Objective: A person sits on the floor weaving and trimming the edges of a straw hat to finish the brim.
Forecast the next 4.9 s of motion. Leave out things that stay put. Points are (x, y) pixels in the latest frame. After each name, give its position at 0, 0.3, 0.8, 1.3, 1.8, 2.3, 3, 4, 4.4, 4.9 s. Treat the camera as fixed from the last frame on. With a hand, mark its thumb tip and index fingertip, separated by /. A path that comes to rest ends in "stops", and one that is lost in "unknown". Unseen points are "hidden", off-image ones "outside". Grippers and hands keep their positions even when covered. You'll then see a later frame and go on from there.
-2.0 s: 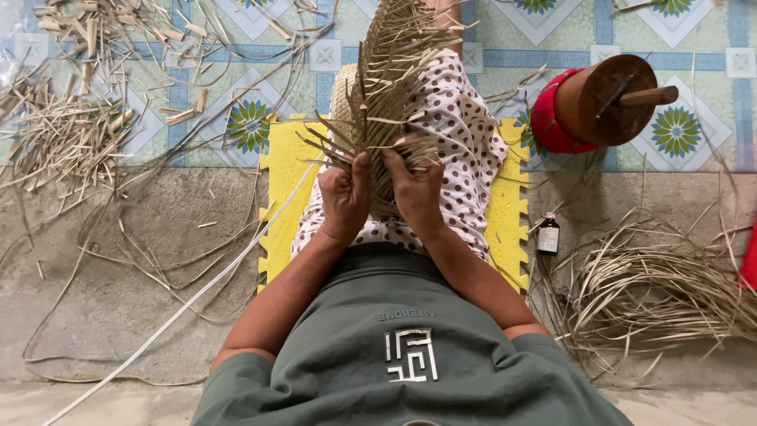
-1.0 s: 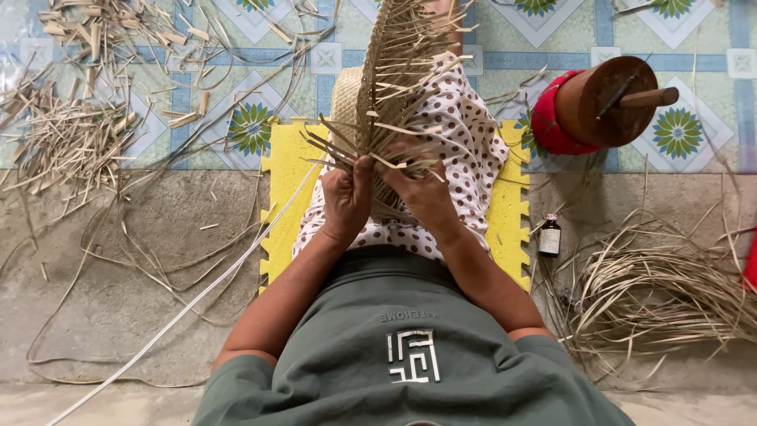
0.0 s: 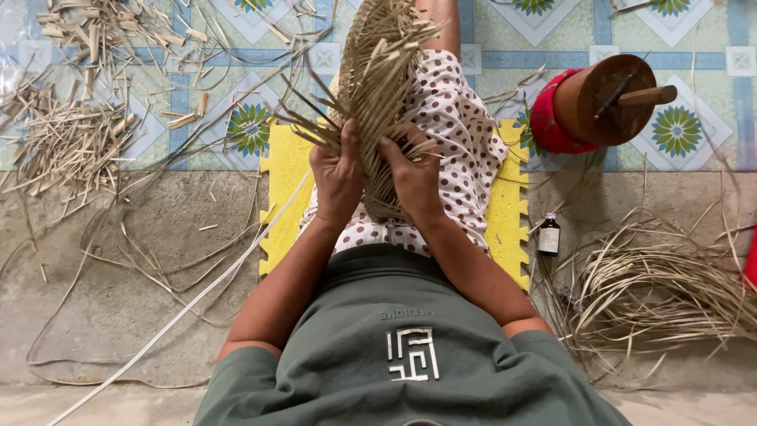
left hand: (351, 129)/(362, 148) (343, 129)/(361, 151) (356, 129)/(369, 152) (356, 131)/(373, 157) (363, 131)/(372, 159) (366, 132)/(374, 156) (361, 135)/(372, 163) (391, 177)/(346, 136) (327, 212)/(336, 185) (367, 174)/(361, 158)
right hand: (379, 141)/(383, 136) (383, 162)/(382, 149) (378, 139)/(376, 138) (376, 151)/(378, 143) (388, 137)/(383, 133) (381, 140)/(376, 130) (395, 134)/(390, 126) (386, 125)/(392, 106) (385, 120)/(388, 117) (383, 120)/(390, 118)

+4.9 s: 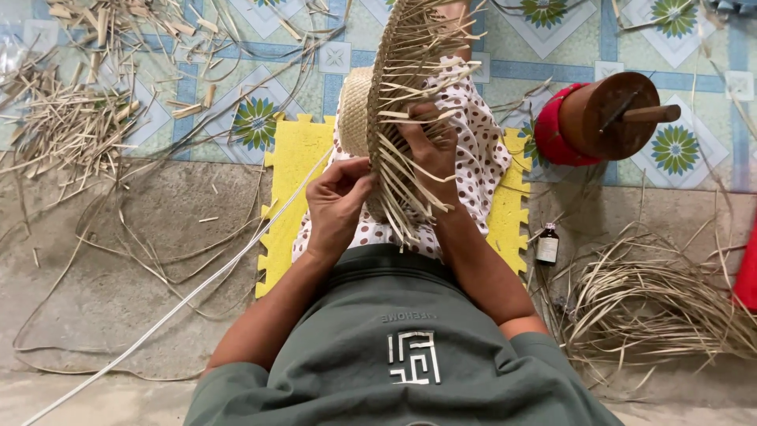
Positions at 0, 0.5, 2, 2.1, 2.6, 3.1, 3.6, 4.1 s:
right hand: (400, 122)/(407, 120) (394, 127)/(397, 124) (395, 154)/(383, 143) (394, 155)/(390, 143) (388, 149)/(392, 140) (383, 154)/(383, 138) (386, 157)/(385, 156) (381, 137)/(388, 137)

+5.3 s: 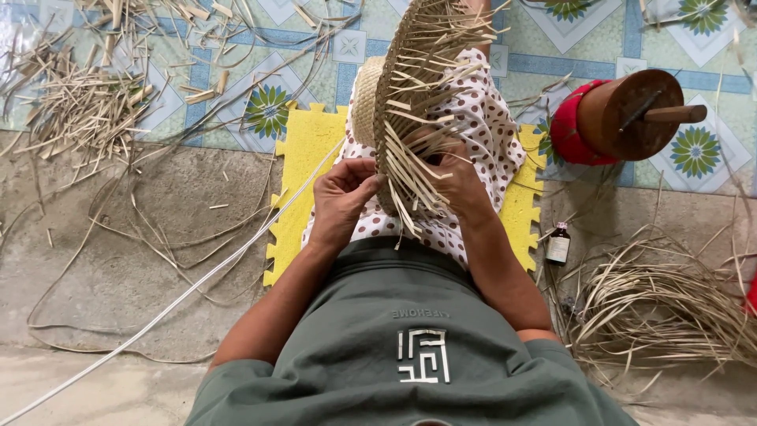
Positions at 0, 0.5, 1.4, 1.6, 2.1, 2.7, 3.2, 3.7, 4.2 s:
left hand: (386, 176)/(377, 164) (391, 181)/(382, 172) (398, 194)/(382, 147) (405, 183)/(376, 137) (369, 118)/(365, 115) (349, 156)/(379, 137) (389, 198)/(374, 143) (392, 173)/(383, 134) (380, 128)/(386, 146)
right hand: (404, 165)/(406, 149) (411, 162)/(407, 147) (410, 143)/(411, 138) (408, 148)/(405, 138) (397, 154)/(391, 156) (403, 163)/(410, 152) (413, 165)/(407, 135) (397, 156)/(403, 139) (403, 152)/(406, 147)

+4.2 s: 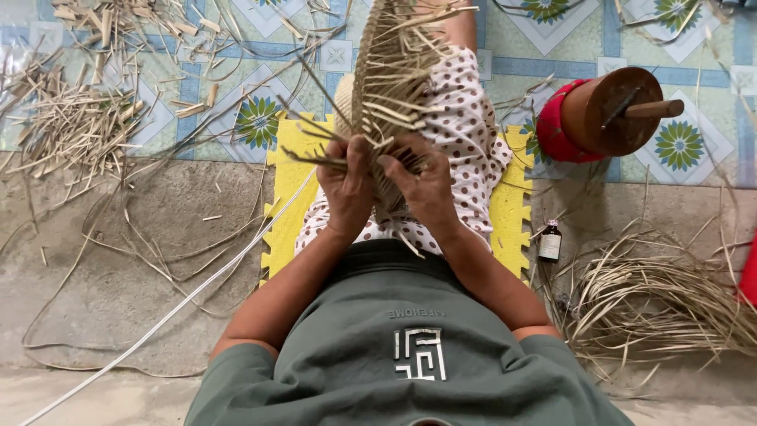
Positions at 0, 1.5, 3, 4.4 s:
woven straw hat: (381, 99) (403, 105) (406, 105) (410, 103)
left hand: (364, 136)/(371, 154) (387, 169)/(387, 175) (390, 139)/(398, 159) (392, 148)/(400, 160)
right hand: (388, 158)/(390, 153) (387, 169)/(382, 154) (411, 155)/(413, 149) (410, 137)/(411, 139)

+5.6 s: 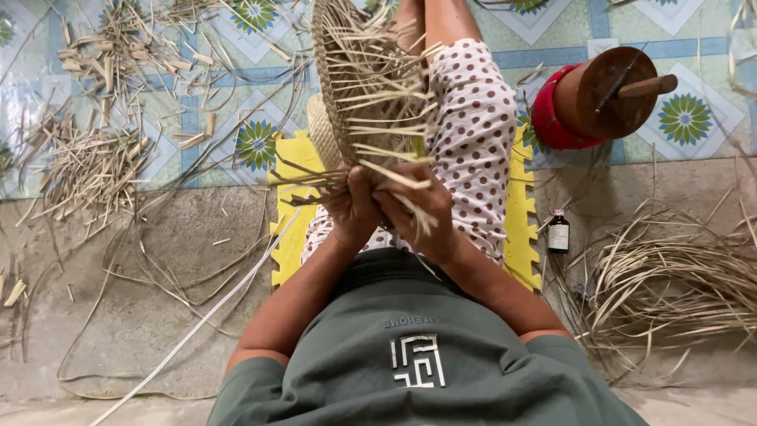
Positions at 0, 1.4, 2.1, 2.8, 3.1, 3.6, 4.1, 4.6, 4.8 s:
woven straw hat: (361, 101) (362, 110) (363, 108) (368, 110) (377, 116) (372, 114) (376, 113) (358, 105) (357, 106)
left hand: (367, 132)/(377, 152) (350, 162)/(363, 164) (356, 161)/(367, 163) (359, 164)/(373, 174) (364, 173)/(375, 187) (282, 193)/(348, 171) (388, 199)/(381, 189) (377, 168)/(371, 159) (378, 171)/(368, 160)
right hand: (394, 147)/(395, 144) (374, 166)/(370, 163) (371, 171)/(372, 165) (409, 164)/(410, 155) (447, 115)/(449, 112) (450, 125)/(446, 128) (502, 147)/(502, 154) (498, 168)/(496, 159) (495, 167)/(493, 159)

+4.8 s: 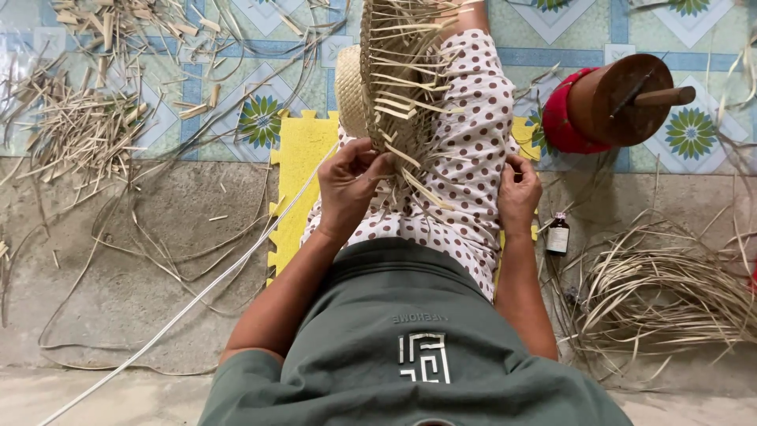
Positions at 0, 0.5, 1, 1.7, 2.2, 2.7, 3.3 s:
woven straw hat: (384, 89) (383, 95) (445, 95) (321, 65) (296, 74) (270, 82) (412, 93)
left hand: (399, 159)/(390, 147) (382, 170)/(373, 164) (470, 180)/(467, 159) (213, 90)/(246, 53) unknown
right hand: (506, 167)/(505, 159) (481, 142)/(473, 137) (507, 174)/(505, 171) (572, 233)/(575, 225) (501, 202)/(500, 194) (515, 175)/(516, 172) (487, 237)/(495, 241)

